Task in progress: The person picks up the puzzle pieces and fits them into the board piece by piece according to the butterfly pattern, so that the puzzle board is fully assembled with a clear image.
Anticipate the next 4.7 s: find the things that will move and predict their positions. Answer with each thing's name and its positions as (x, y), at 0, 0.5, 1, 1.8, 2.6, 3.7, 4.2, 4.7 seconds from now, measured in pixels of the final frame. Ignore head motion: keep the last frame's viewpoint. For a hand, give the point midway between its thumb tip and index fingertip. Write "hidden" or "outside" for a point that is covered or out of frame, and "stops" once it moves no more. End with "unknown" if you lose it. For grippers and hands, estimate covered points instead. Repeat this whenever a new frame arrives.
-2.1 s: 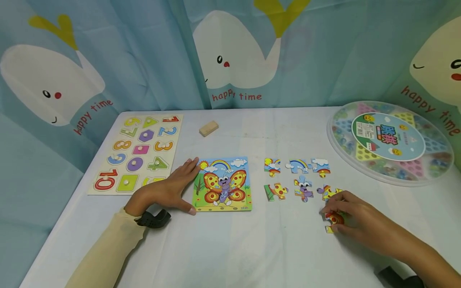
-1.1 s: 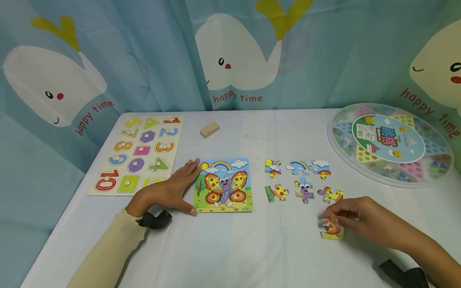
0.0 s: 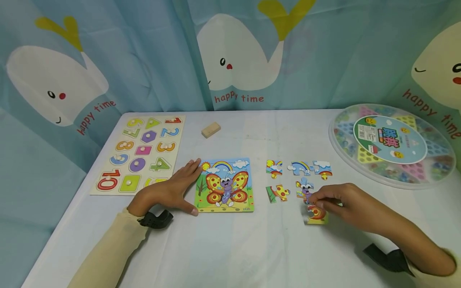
corner puzzle piece with orange wing: (316, 214) (308, 204) (299, 201) (287, 194) (273, 193) (245, 195) (240, 197) (240, 198)
right hand: (323, 206) (316, 196) (306, 193) (293, 186) (279, 185) (251, 186) (244, 187) (243, 189)

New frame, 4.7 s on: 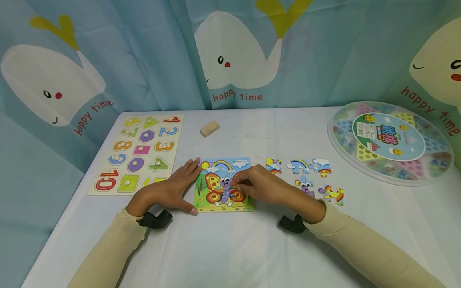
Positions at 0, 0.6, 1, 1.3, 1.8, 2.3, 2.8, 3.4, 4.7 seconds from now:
right hand: (243, 188) (244, 193) (243, 193) (243, 192) (242, 192) (250, 186) (262, 186) (280, 183) (284, 192)

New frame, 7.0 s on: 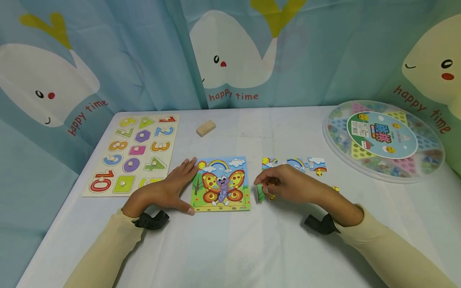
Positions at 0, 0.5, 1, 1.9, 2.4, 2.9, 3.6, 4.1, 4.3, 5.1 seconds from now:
puzzle piece with green tree and yellow wing: (266, 192) (250, 184) (233, 182) (211, 180) (205, 183) stops
right hand: (269, 188) (253, 183) (236, 179) (217, 177) (210, 179) (207, 179) stops

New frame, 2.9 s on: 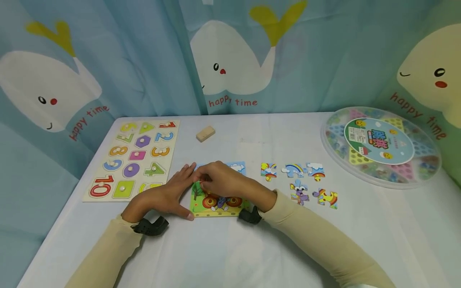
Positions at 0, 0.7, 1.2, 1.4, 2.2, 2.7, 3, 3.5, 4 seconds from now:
right hand: (207, 184) (206, 183) (206, 182) (206, 182) (205, 182) (206, 181) (208, 180) (211, 175) (221, 175)

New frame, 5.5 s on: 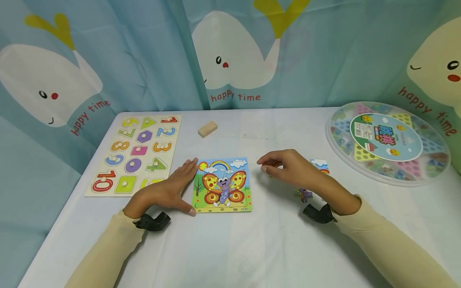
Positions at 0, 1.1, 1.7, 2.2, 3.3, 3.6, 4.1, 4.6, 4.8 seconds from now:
puzzle piece with purple butterfly face: (305, 194) (305, 194) (305, 194) (305, 194) (302, 192) (301, 196) (297, 192) (290, 183) (288, 182)
right hand: (270, 167) (299, 172) (313, 178) (312, 180) (305, 189) (304, 195) (306, 188) (302, 176) (300, 174)

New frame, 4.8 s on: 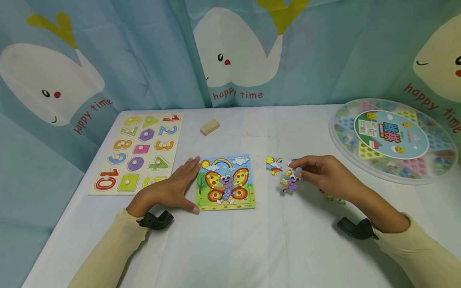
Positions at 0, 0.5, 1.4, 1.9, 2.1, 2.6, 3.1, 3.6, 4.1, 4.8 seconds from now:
puzzle piece with purple butterfly face: (291, 181) (283, 182) (267, 179) (254, 181) (250, 180) (240, 179) (231, 181) (226, 183) stops
right hand: (303, 172) (294, 174) (276, 170) (261, 171) (257, 171) (249, 170) (239, 172) (232, 173) (230, 171) (228, 175)

